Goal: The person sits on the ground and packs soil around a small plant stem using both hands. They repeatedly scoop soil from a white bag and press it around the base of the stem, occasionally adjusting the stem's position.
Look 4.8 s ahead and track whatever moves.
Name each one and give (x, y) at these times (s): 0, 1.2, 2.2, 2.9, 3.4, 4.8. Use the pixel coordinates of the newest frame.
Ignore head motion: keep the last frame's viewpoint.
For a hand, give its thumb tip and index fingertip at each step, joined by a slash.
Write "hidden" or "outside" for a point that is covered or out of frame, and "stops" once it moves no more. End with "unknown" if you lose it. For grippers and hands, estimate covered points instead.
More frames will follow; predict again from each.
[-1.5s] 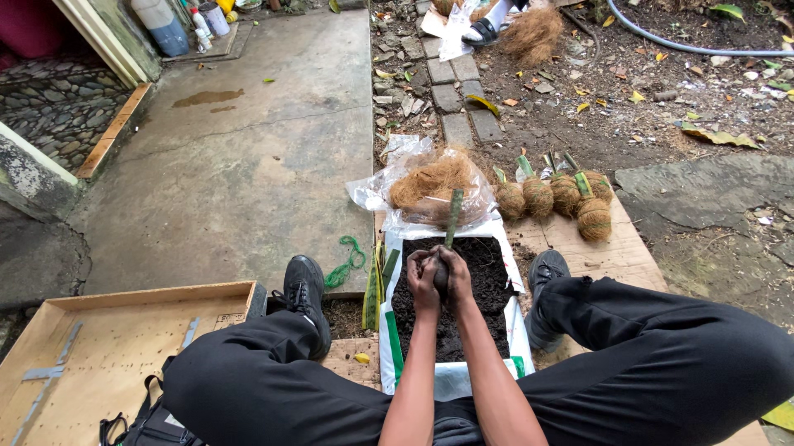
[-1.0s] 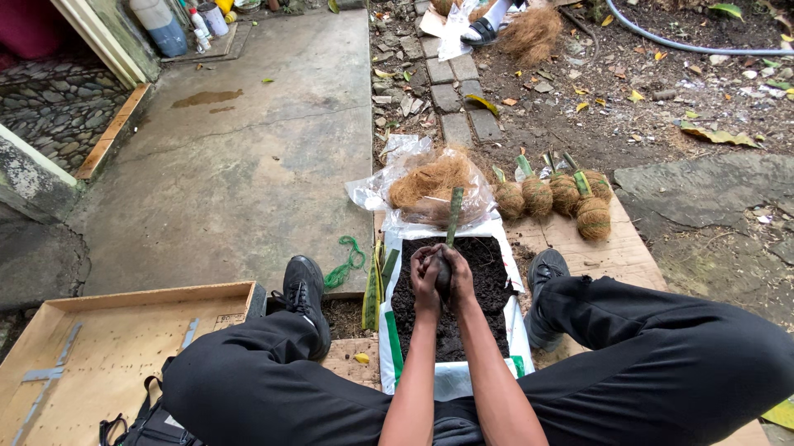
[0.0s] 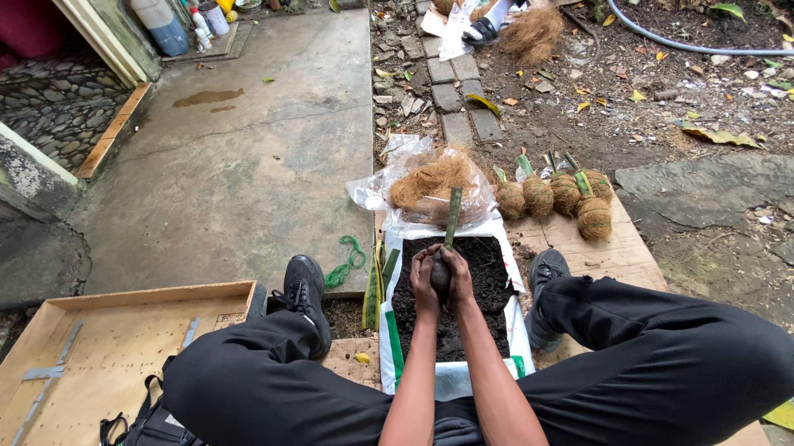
green plant stem with soil ball: (445, 251) (452, 251) (436, 239) (416, 152) (409, 144) (402, 214)
left hand: (427, 259)/(431, 249) (440, 264)/(433, 250) (438, 249)/(434, 245) (422, 155)/(416, 156) (414, 153)/(413, 153) (408, 221)/(397, 220)
right hand: (445, 251)/(434, 247) (446, 249)/(438, 250) (455, 235)/(442, 235) (429, 192)/(445, 173) (423, 154)/(440, 120) (420, 231)/(405, 216)

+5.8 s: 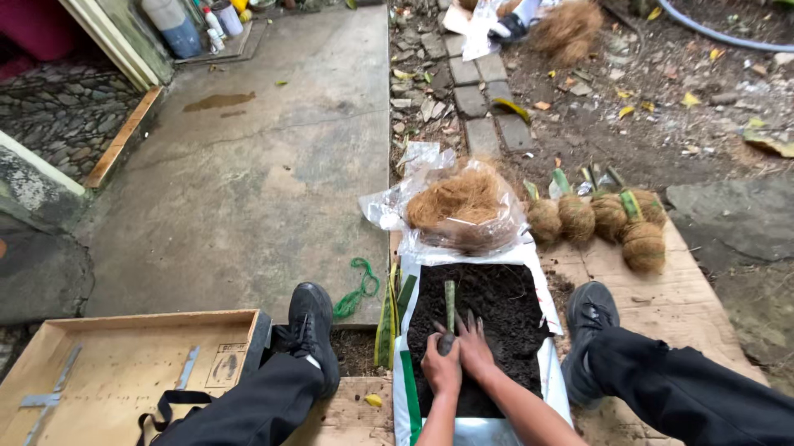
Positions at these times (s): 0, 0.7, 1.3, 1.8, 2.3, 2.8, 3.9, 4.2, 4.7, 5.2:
green plant stem with soil ball: (449, 332) (450, 337) (449, 336) (446, 349) (432, 343) (444, 347) (448, 334) (447, 330) (454, 334) (466, 330)
left hand: (457, 341)/(443, 336) (459, 343)/(444, 344) (452, 339)/(445, 337) (441, 348)/(441, 344) (422, 348)/(427, 337) (431, 345)/(435, 339) (434, 338)/(442, 333) (438, 335)/(441, 326) (437, 338)/(450, 325) (444, 338)/(457, 322)
right hand: (448, 344)/(437, 323) (455, 336)/(451, 327) (484, 351)/(473, 351) (472, 345)/(467, 357) (485, 339)/(464, 332) (489, 337)/(481, 357) (495, 327)/(488, 350) (502, 327)/(485, 336) (505, 321)/(493, 328) (498, 329)/(480, 317)

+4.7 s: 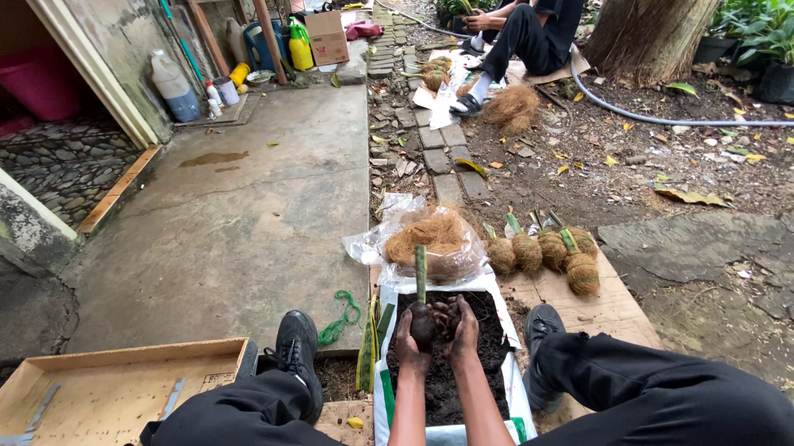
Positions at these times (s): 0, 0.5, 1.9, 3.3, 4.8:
green plant stem with soil ball: (422, 310) (431, 304) (437, 288) (434, 296) (433, 298)
left hand: (407, 313)/(418, 304) (412, 310)/(424, 298) (435, 298)/(434, 289) (417, 297)/(436, 291) (421, 294)/(431, 290)
right hand: (463, 298)/(453, 304) (456, 300)/(443, 293) (446, 292)/(434, 294) (447, 295)/(435, 298) (449, 293)/(432, 301)

